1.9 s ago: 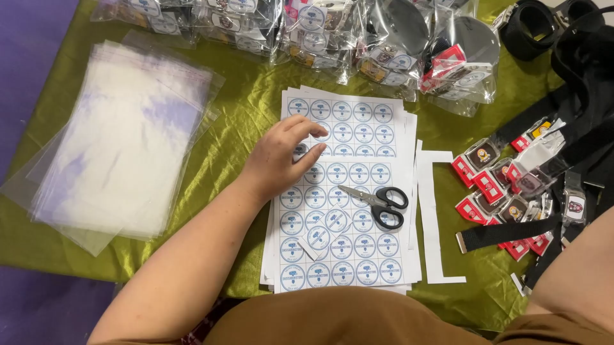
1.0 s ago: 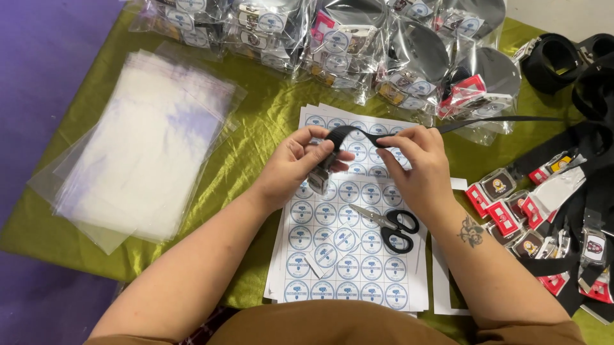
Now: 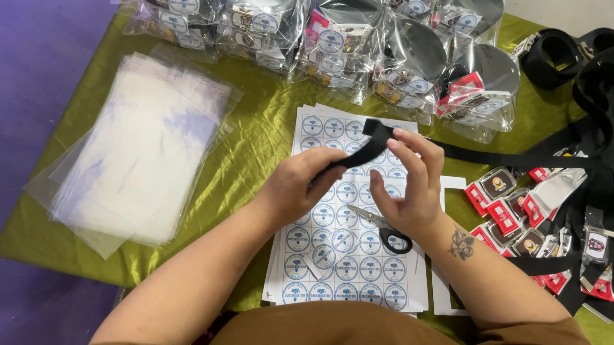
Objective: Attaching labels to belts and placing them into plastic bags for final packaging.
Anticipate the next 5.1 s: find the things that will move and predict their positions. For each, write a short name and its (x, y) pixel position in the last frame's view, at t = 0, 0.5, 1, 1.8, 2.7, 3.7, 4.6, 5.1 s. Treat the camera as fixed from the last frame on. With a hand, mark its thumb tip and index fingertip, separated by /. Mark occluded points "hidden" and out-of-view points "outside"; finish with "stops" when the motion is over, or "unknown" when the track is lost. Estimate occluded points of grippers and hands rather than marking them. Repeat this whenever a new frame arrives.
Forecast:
black belt with metal buckle: (382, 134) (384, 125) (350, 177) (347, 183) (368, 162) (337, 152) (305, 159) (293, 156)
left hand: (348, 169)/(353, 160) (304, 160)/(314, 157) (330, 179)/(318, 180) (267, 135)/(241, 103) (315, 139)/(307, 137) (322, 151)/(311, 151) (379, 244)/(365, 222) (374, 226)/(352, 212)
right hand: (372, 171)/(390, 141) (352, 179)/(350, 176) (351, 180)/(352, 176) (352, 184)/(351, 181) (371, 167)/(369, 163) (376, 167)/(372, 166) (390, 188)/(379, 197) (382, 169)/(380, 166)

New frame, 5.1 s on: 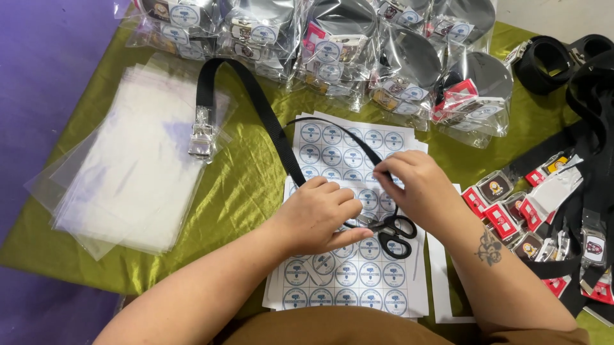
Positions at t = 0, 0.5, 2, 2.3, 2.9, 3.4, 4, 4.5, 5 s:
black belt with metal buckle: (291, 163) (322, 151) (330, 147) (330, 145) (341, 161) (356, 163) (371, 159) (358, 162) (359, 167)
left hand: (371, 231)/(350, 217) (321, 181)/(327, 180) (338, 186)/(329, 185) (346, 187)/(332, 190) (345, 188)/(332, 191) (339, 193)/(333, 190) (308, 179)/(306, 174) (312, 189)/(312, 170) (289, 183)/(292, 165)
right hand: (378, 174)/(377, 172) (399, 160)/(391, 133) (381, 180)/(376, 178) (362, 185)/(360, 184) (374, 199)/(376, 184) (358, 200)/(358, 188) (375, 188)/(367, 181) (349, 213)/(351, 188) (374, 209)/(376, 195)

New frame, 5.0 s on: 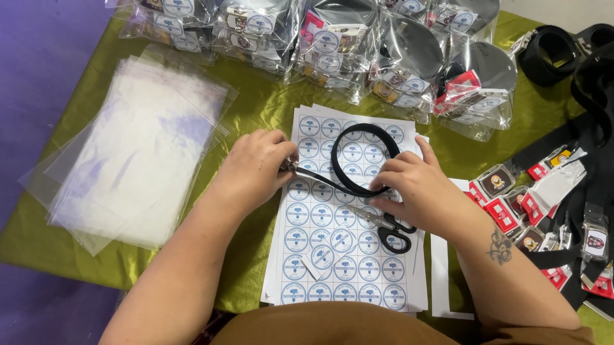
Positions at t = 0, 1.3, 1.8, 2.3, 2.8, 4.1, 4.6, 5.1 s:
black belt with metal buckle: (360, 161) (350, 166) (355, 169) (353, 168) (351, 166) (346, 150) stops
clear plastic bag: hidden hidden hidden hidden hidden (145, 141) (149, 131) (283, 111)
left hand: (289, 177)/(292, 159) (299, 174)/(302, 161) (313, 184)/(323, 161) (304, 175)/(312, 150) (315, 183)/(325, 152) (211, 127)/(165, 102) (188, 123)/(185, 122) (296, 163)/(303, 154)
right hand: (375, 203)/(377, 189) (350, 201)/(351, 192) (385, 191)/(376, 189) (351, 196)/(350, 189) (373, 194)/(361, 183) (355, 176)/(363, 169) stops

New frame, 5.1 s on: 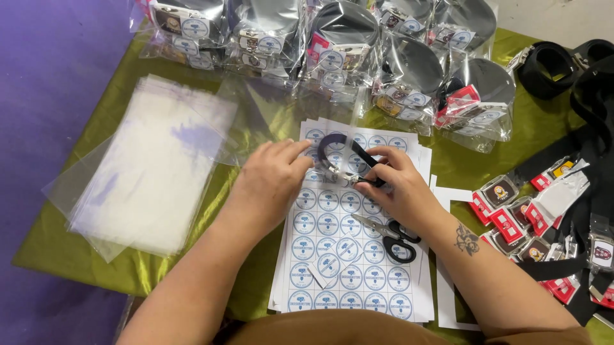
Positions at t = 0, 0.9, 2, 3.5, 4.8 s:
black belt with metal buckle: (347, 160) (342, 174) (347, 165) (366, 148) (343, 157)
clear plastic bag: (288, 125) (256, 153) (249, 115) (343, 132) (359, 173)
left hand: (300, 173)/(307, 165) (312, 167)/(318, 147) (258, 166)/(268, 135) (293, 175)/(213, 131) (281, 159)/(339, 146)
right hand: (358, 185)/(368, 182) (346, 198)/(354, 188) (356, 191)/(361, 182) (375, 178)/(381, 164) (348, 195)/(349, 179)

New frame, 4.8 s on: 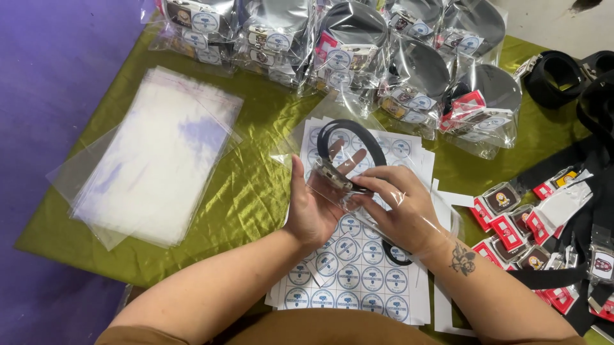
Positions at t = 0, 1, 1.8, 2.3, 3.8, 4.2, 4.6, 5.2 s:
black belt with metal buckle: (349, 156) (347, 160) (342, 159) (348, 160) (324, 145) (321, 140) stops
clear plastic bag: (365, 172) (365, 177) (361, 178) (367, 177) (364, 156) (356, 150) stops
black-handled scissors: (393, 249) (393, 249) (393, 249) (393, 249) (393, 249) (393, 249) (388, 233) (381, 216)
small strip of two blue logo labels: (334, 257) (334, 257) (334, 257) (334, 257) (334, 257) (334, 257) (335, 251) (338, 242)
left hand: (287, 155)/(346, 145) (294, 159)/(346, 142) (293, 159)/(340, 141) (326, 170)/(350, 144) (329, 190)/(335, 134) (366, 227)/(348, 216) (332, 271)/(327, 241) (322, 259)/(341, 215)
right hand: (353, 194)/(354, 178) (350, 202)/(360, 175) (344, 208)/(345, 171) (348, 205)/(359, 180) (411, 174)/(394, 168) (479, 150)/(468, 150) (412, 256)/(417, 237) (387, 235)/(384, 223)

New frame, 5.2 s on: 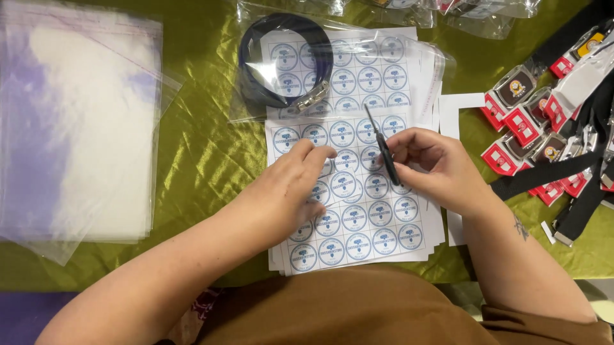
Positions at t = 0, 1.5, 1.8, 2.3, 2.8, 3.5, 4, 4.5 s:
black-handled scissors: (385, 151) (391, 125) (355, 175) (347, 185) (347, 182) (349, 183) (345, 179) (344, 176)
small strip of two blue logo labels: (335, 189) (349, 156) (302, 111) (322, 139) (328, 142) (329, 143) (325, 139) (322, 141)
left hand: (320, 211)/(331, 155) (346, 164)/(329, 173) (314, 128)/(294, 140) (334, 151)/(321, 158) (336, 154)/(324, 162) (337, 155)/(323, 162) (335, 151)/(326, 159) (333, 153)/(322, 153)
right hand: (389, 166)/(384, 152) (388, 169)/(402, 152) (375, 210)/(367, 209) (373, 219)/(342, 190) (368, 219)/(340, 188) (367, 218)/(359, 211) (358, 212)/(364, 212) (356, 210)/(366, 211)

